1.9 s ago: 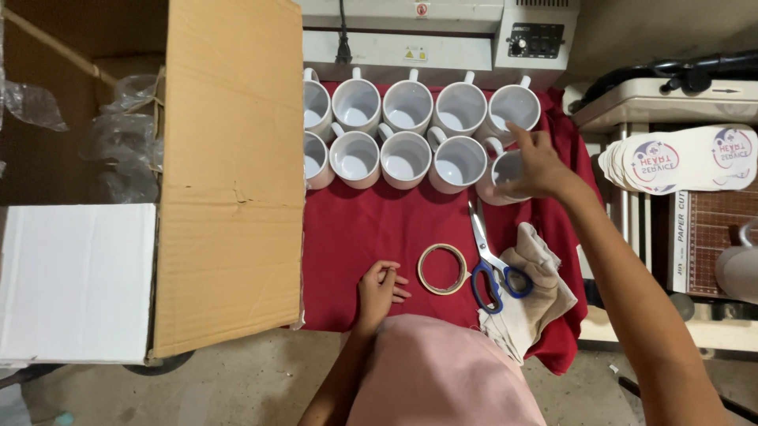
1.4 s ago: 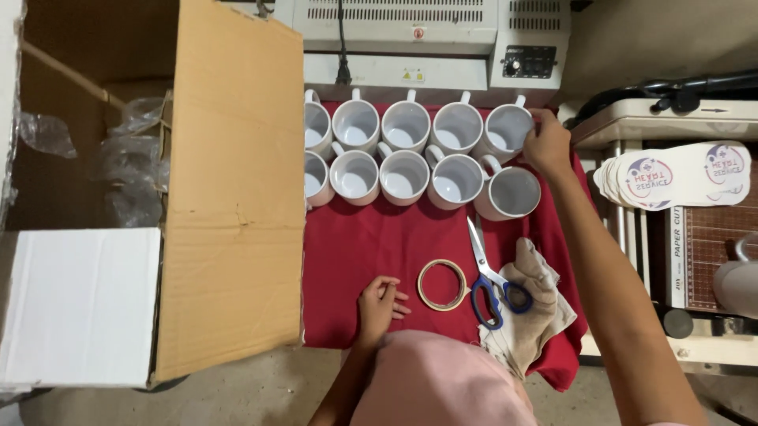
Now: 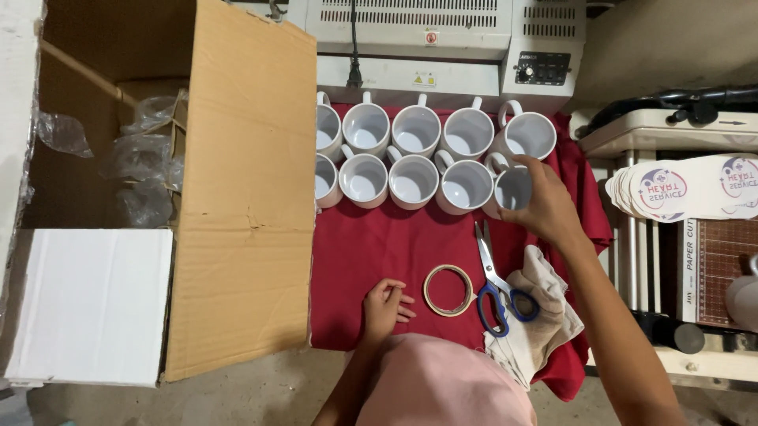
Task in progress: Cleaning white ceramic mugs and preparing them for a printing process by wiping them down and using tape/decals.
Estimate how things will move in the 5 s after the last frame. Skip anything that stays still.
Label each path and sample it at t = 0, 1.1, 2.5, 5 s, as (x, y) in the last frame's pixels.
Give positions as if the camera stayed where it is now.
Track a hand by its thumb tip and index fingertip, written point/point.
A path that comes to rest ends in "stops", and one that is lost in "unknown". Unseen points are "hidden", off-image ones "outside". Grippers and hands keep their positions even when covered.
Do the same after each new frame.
white ceramic mug: (528, 137) (523, 137) (607, 105) (607, 105)
white ceramic mug: (513, 191) (604, 169) stops
left hand: (398, 286)/(403, 285) (400, 289)/(403, 287) (396, 290)/(401, 289) (102, 257)/(110, 273)
right hand: (500, 214)/(516, 157) (509, 159)/(541, 111) (524, 189)/(555, 175) (377, 344)/(373, 319)

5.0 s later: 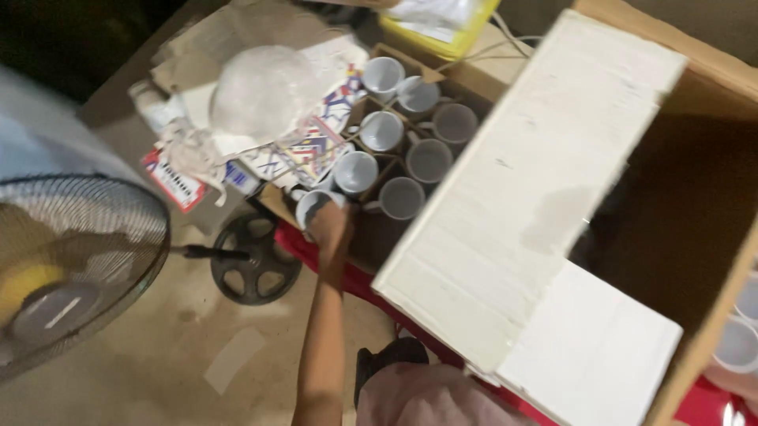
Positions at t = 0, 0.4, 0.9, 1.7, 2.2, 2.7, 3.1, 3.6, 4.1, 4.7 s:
white ceramic mug: (317, 212) (319, 207) (585, 274) (718, 411) (708, 407) outside outside outside outside outside
left hand: (348, 201)/(338, 214) (352, 211)/(333, 229) (619, 331)/(576, 309) outside outside outside outside outside outside outside
right hand: outside/(529, 403) (516, 383)/(525, 362) (561, 394)/(579, 364) outside outside outside outside outside outside outside

